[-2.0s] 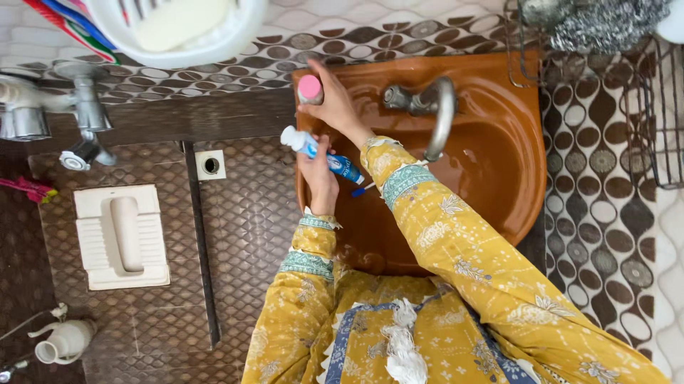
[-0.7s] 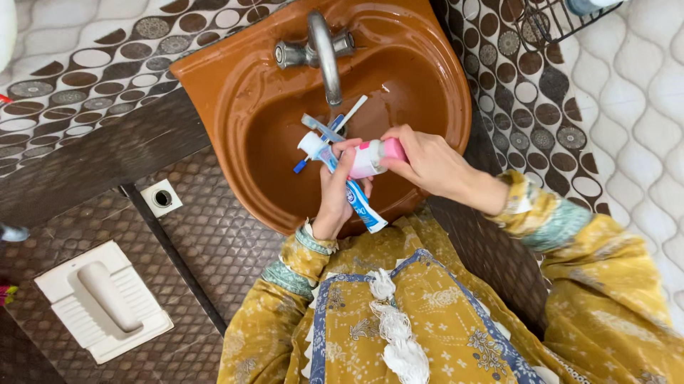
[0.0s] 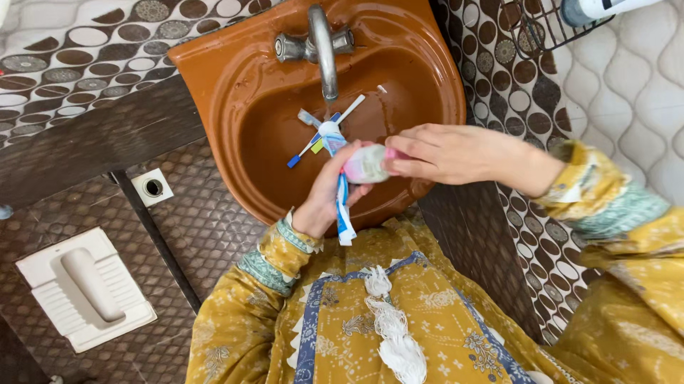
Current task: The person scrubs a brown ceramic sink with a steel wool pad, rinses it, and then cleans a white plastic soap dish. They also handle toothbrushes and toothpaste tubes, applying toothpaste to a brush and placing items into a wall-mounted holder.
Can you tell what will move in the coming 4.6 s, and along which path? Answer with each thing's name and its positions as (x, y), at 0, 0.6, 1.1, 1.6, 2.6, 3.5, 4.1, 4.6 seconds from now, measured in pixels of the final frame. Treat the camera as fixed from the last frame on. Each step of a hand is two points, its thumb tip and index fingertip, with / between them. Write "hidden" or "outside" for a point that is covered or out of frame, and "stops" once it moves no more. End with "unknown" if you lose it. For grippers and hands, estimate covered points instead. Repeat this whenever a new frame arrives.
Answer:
small bottle with pink cap: (372, 163) (377, 154) (380, 154) (409, 150) (433, 121) (434, 138) (430, 138) (501, 43)
blue and white toothpaste tube: (340, 181) (342, 178) (348, 176) (374, 174) (389, 145) (391, 163) (388, 143) (419, 83)
left hand: (354, 141)/(372, 147) (349, 135)/(365, 137) (357, 134)/(373, 137) (385, 125)/(400, 129) (410, 101)/(426, 99) (399, 114)/(413, 114) (405, 104)/(410, 109) (441, 39)/(455, 23)
right hand: (416, 173)/(391, 156) (405, 172)/(390, 127) (407, 178)/(398, 126) (421, 147)/(430, 126) (457, 137)/(467, 98) (442, 154)/(445, 116) (457, 115)/(413, 105) (473, 83)/(519, 10)

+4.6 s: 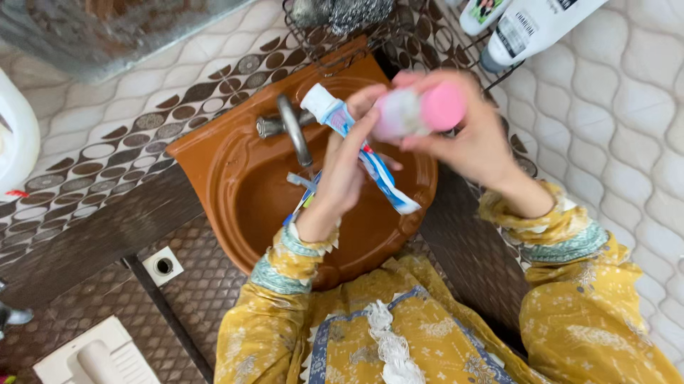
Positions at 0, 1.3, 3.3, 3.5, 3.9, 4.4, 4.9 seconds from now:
small bottle with pink cap: (417, 111) outside outside outside outside hidden hidden
blue and white toothpaste tube: (361, 149) (324, 2) (329, 5) (329, 5) (335, 4) (349, 83) (298, 194)
left hand: (369, 115)/(380, 99) (337, 5)/outside (339, 9)/outside (340, 10)/outside (342, 11)/outside (367, 83)/(341, 77) (297, 183)/(287, 178)
right hand: (405, 143)/(421, 86) outside outside unknown

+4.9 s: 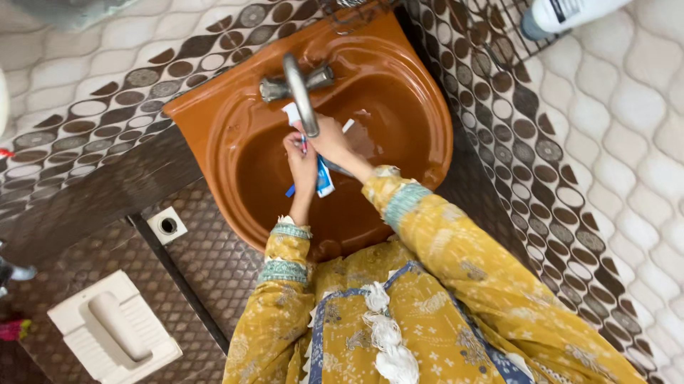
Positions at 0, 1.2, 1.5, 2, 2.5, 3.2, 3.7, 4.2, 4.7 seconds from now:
blue and white toothpaste tube: (312, 155) (501, 27) (501, 30) (493, 34) (529, 47) (473, 32) stops
toothbrush in translucent case: (347, 140) (347, 140) (347, 140) (347, 140) (347, 140) (308, 164) (324, 162) (305, 168) (291, 182)
left hand: (313, 142)/(303, 136) (366, 169)/(368, 164) (363, 169)/(366, 165) (360, 170)/(364, 166) (335, 159)/(341, 152) (287, 183)/(285, 174) (307, 135)/(312, 132) (303, 159)/(289, 142) (270, 159)/(295, 163)
right hand: (303, 130)/(304, 119) (518, 41)/(538, 38) (510, 38)/(529, 31) (498, 47)/(520, 36) (510, 66)/(534, 52) (314, 177)/(316, 160) (328, 148)/(326, 155) (291, 131)/(287, 126) (301, 149)/(292, 140)

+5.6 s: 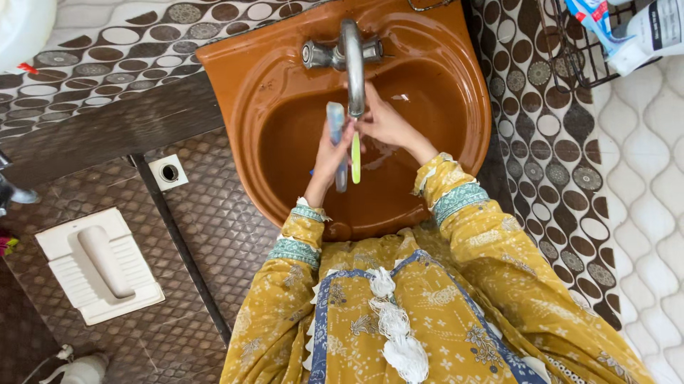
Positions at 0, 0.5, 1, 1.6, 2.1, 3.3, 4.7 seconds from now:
blue and white toothpaste tube: (596, 18) (596, 18) (596, 18) (596, 18) (596, 18) (596, 18) (659, 0)
toothbrush in translucent case: (339, 147) (316, 151) (306, 159) (366, 148) (467, 63) (486, 30) outside
toothbrush with green cap: (356, 149) (326, 157) (318, 159) (377, 146) (485, 69) (500, 44) outside
toothbrush with blue cap: (347, 134) (347, 134) (367, 126) (413, 118) outside outside outside
left hand: (351, 130)/(349, 120) (332, 138)/(335, 137) (319, 137)/(310, 124) (377, 117)/(380, 122) (504, 44)/(504, 41) (517, 9)/(519, 1) outside
right hand: (349, 125)/(347, 86) (331, 121)/(328, 121) (354, 127)/(345, 124) (403, 114)/(403, 106) outside (590, 4)/outside (665, 48)/outside

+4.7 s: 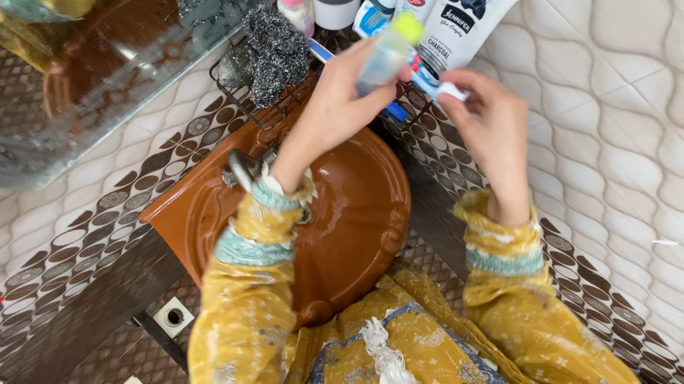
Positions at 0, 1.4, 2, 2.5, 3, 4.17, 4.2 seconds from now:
blue and white toothpaste tube: (419, 73) (421, 63) (400, 58) (393, 52) (404, 20) stops
toothbrush in translucent case: (379, 66) (389, 80) (373, 65) stops
toothbrush with green cap: (395, 45) (408, 80) (407, 80) (407, 80) hidden hidden hidden
left hand: (386, 86)/(393, 51) (366, 62)/(374, 49) (365, 47)/(372, 47) (361, 73)/(364, 66) (270, 190)/(277, 185) (266, 206)/(277, 200) (264, 209)/(273, 202)
right hand: (444, 101)/(449, 78) (466, 104)/(474, 88) (434, 82)/(442, 77) (419, 113)/(429, 94) (287, 194)/(281, 194) (279, 205)/(276, 212) (279, 201)/(276, 208)

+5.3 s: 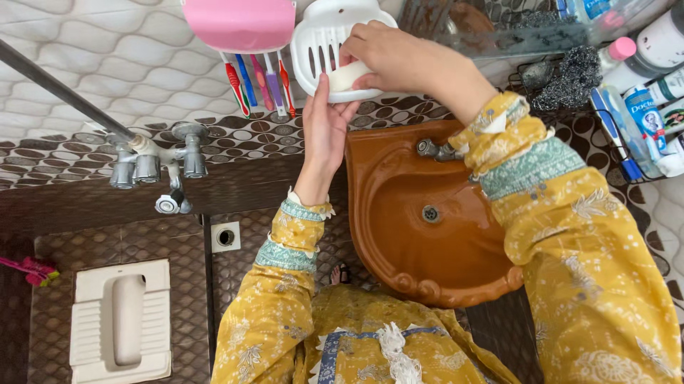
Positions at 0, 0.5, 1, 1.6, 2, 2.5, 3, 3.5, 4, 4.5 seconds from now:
white soap bar: (348, 78) (471, 52) (490, 212) (523, 136) (523, 140) (523, 140) (523, 140) (523, 140) hidden hidden
white slotted soap dish tray: (336, 51) (403, 75) (416, 188) (425, 218) (425, 220) (433, 212) (433, 219) (433, 217) (418, 210) (416, 224)
steel wool pad: (570, 79) (570, 79) (570, 79) (570, 79) (570, 79) (570, 79) (581, 129) (445, 202) (441, 218) (451, 227)
left hand: (321, 82)/(335, 72) (387, 99)/(394, 85) (427, 190)/(428, 183) (444, 213)/(443, 210) (444, 211)/(442, 209) (445, 211)/(449, 202) (442, 204)/(447, 202) (441, 196)/(452, 201) (431, 195)/(437, 195) (455, 228)/(455, 207)
right hand: (358, 87)/(349, 63) (460, 54)/(460, 54) (497, 200)/(487, 201) (523, 144)/(525, 133) (514, 151)/(516, 144) (558, 170)/(554, 167) (588, 129)/(612, 120) (447, 219)/(456, 196) (447, 230)/(448, 212) (457, 215)/(450, 214)

